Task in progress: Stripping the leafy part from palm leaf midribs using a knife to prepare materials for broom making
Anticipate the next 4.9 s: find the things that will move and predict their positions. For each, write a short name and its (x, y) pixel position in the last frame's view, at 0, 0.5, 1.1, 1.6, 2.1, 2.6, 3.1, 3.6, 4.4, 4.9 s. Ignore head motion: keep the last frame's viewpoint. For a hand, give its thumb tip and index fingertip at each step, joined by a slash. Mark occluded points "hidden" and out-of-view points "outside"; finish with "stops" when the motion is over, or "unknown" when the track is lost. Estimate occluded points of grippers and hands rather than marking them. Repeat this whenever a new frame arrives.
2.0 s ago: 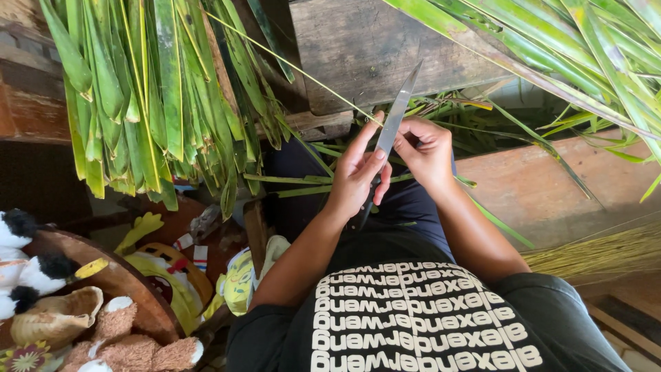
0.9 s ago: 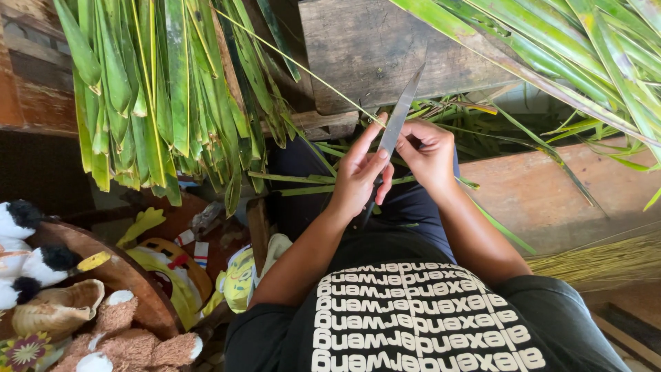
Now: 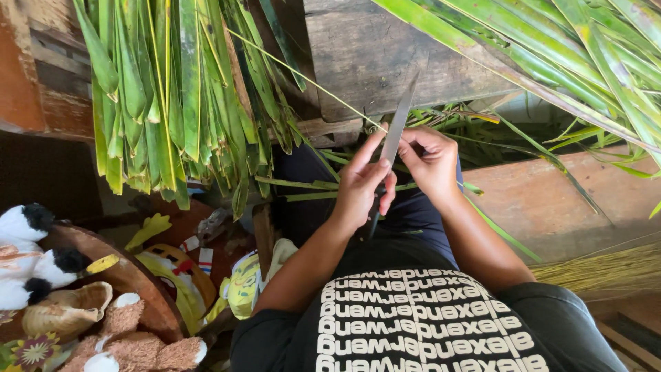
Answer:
black-handled knife: (389, 148) (384, 149) (366, 143) (385, 154) (360, 140) (335, 133) (380, 149) (363, 142) (346, 137) (308, 130)
thin palm leaf midrib: (346, 106) (344, 113) (325, 108) (328, 103) (315, 103) (308, 101) (304, 101) (303, 98) (296, 90) (311, 100)
left hand: (388, 162)/(380, 125) (381, 161)/(375, 126) (363, 149)/(357, 117) (382, 164)/(378, 128) (359, 148)/(353, 115) (335, 138)/(319, 106) (376, 159)/(371, 126) (360, 149)/(354, 119) (344, 141)/(334, 112) (306, 135)/(275, 113)
right hand: (393, 140)/(392, 140) (390, 143)/(389, 141) (387, 147)/(384, 146) (390, 152)/(388, 150) (387, 153)/(384, 150) (392, 154)/(389, 150) (388, 151)/(384, 149) (388, 152)/(385, 150) (387, 154)/(385, 143) (395, 149)/(392, 145)

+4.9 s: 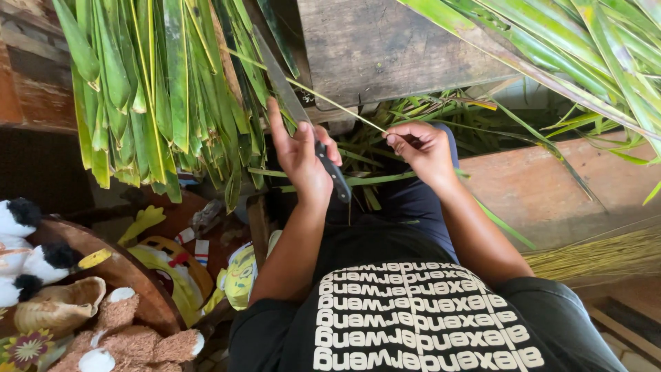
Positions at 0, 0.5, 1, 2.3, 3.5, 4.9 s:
black-handled knife: (302, 120) (352, 123) (362, 134) (321, 114) (353, 127) (348, 125)
thin palm leaf midrib: (305, 89) (305, 81) (321, 65) (261, 79) (283, 77) (309, 78)
left hand: (300, 125)/(267, 102) (352, 132)/(340, 96) (361, 144)/(337, 108) (320, 123)/(311, 92) (350, 130)/(345, 105) (343, 128)/(339, 104)
right hand: (391, 139)/(388, 135) (389, 140)/(387, 135) (394, 138)/(389, 132) (390, 148)/(383, 141) (394, 136)/(385, 142) (406, 143)/(396, 149)

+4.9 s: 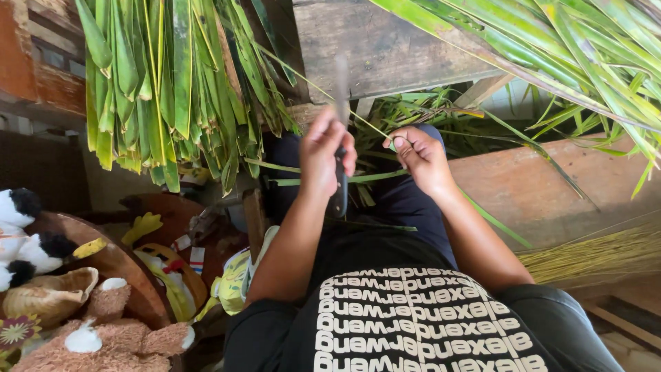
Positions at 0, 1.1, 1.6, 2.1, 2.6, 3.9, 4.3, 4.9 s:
black-handled knife: (342, 124) (346, 120) (374, 136) (359, 132) (371, 128) (371, 130) (346, 111) (379, 137)
thin palm leaf midrib: (305, 80) (297, 65) (295, 69) (445, 63) (442, 130) (427, 168) (436, 173) (432, 174)
left hand: (337, 127)/(333, 105) (341, 121)/(341, 100) (367, 144)/(371, 119) (356, 147)/(339, 106) (364, 142)/(361, 108) (363, 140)/(346, 92) (343, 117)/(333, 82) (372, 147)/(353, 98)
right hand: (397, 141)/(387, 147) (398, 136)/(388, 144) (394, 134)/(386, 142) (406, 118)/(403, 114) (387, 132)/(381, 133) (380, 137)/(375, 142) (382, 139)/(373, 138) (385, 137)/(381, 136)

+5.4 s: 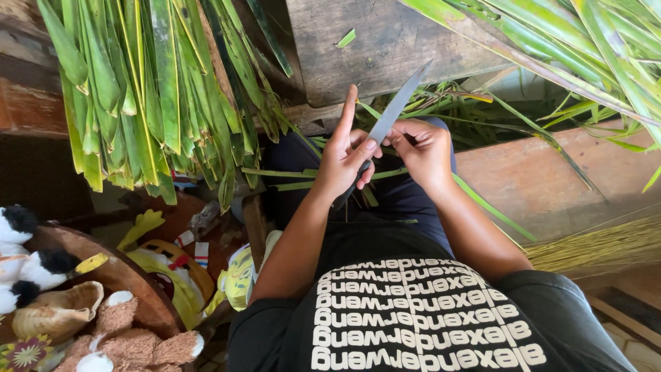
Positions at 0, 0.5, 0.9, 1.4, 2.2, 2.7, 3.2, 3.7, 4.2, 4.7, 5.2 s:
black-handled knife: (379, 132) (361, 119) (357, 114) (366, 110) (336, 92) (345, 111) (389, 136) (380, 133) (388, 135) (366, 126) (370, 128)
thin palm leaf midrib: (439, 174) (442, 176) (449, 180) (451, 176) (454, 173) (450, 166) (433, 163) (434, 165) (435, 164) (436, 163) (422, 151)
left hand: (373, 141)/(347, 91) (357, 127)/(346, 92) (353, 123)/(347, 95) (356, 123)/(361, 93) (327, 118)/(329, 85) (337, 129)/(341, 96) (384, 146)/(384, 111) (378, 141)/(376, 107) (385, 149)/(377, 105) (366, 133)/(350, 92) (371, 137)/(362, 101)
right hand: (386, 132)/(382, 131) (384, 134)/(378, 131) (385, 135)/(378, 132) (410, 135)/(403, 131) (408, 123)/(402, 120) (409, 118)/(400, 114) (393, 131)/(388, 136) (388, 132)/(381, 130) (394, 129)/(389, 129) (395, 134)/(388, 130) (389, 135)/(385, 131)

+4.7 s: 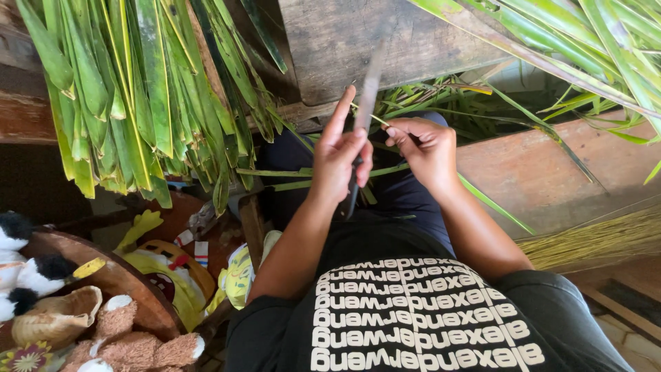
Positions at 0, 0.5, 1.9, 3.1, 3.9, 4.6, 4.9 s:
black-handled knife: (362, 124) (366, 126) (320, 104) (322, 114) (272, 109) (281, 160) (295, 146)
thin palm leaf midrib: (434, 160) (419, 148) (435, 162) (438, 166) (453, 164) (342, 77) (334, 61)
left hand: (362, 131)/(345, 89) (366, 135)/(357, 99) (319, 112)/(303, 84) (324, 121)/(306, 84) (273, 122)/(255, 93) (292, 167)/(280, 152) (307, 153)/(297, 140)
right hand: (392, 131)/(384, 127) (386, 132)/(381, 129) (390, 134)/(384, 137) (387, 135)/(384, 133) (380, 147)/(374, 147) (312, 144)/(308, 151) (329, 130)/(320, 133)

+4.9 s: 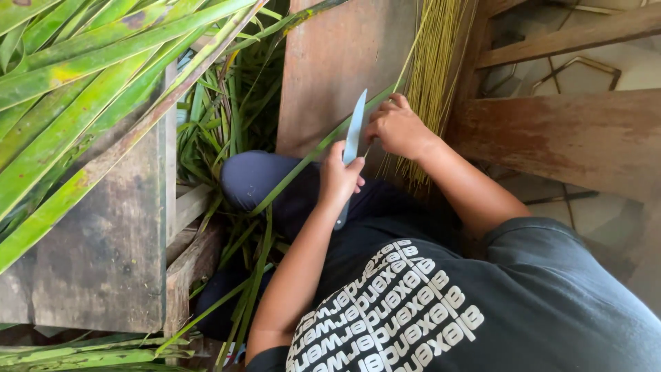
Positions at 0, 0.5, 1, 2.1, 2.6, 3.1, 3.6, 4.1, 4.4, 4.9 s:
black-handled knife: (350, 153) (349, 151) (341, 135) (326, 128) (253, 133) (238, 132) (270, 128) (383, 151) (402, 153) (408, 152)
long green palm leaf: hidden hidden hidden hidden hidden hidden (294, 57) (386, 67) (376, 86) (396, 105)
left hand: (362, 161)/(352, 147) (358, 158)/(349, 146) (341, 151)/(341, 142) (327, 156)/(322, 142) (270, 160)/(252, 138) (251, 160)/(239, 143) (276, 152)/(276, 142) (381, 159)/(386, 162) (399, 157)/(405, 164) (408, 155)/(400, 141)
right hand: (382, 142)/(373, 144) (387, 123)/(384, 129) (349, 120)/(349, 136) (335, 108)/(342, 123) (265, 98)/(257, 91) (213, 108)/(220, 100) (278, 106)/(301, 67) (417, 139)/(413, 134) (415, 149)/(411, 148) (418, 150)/(418, 153)

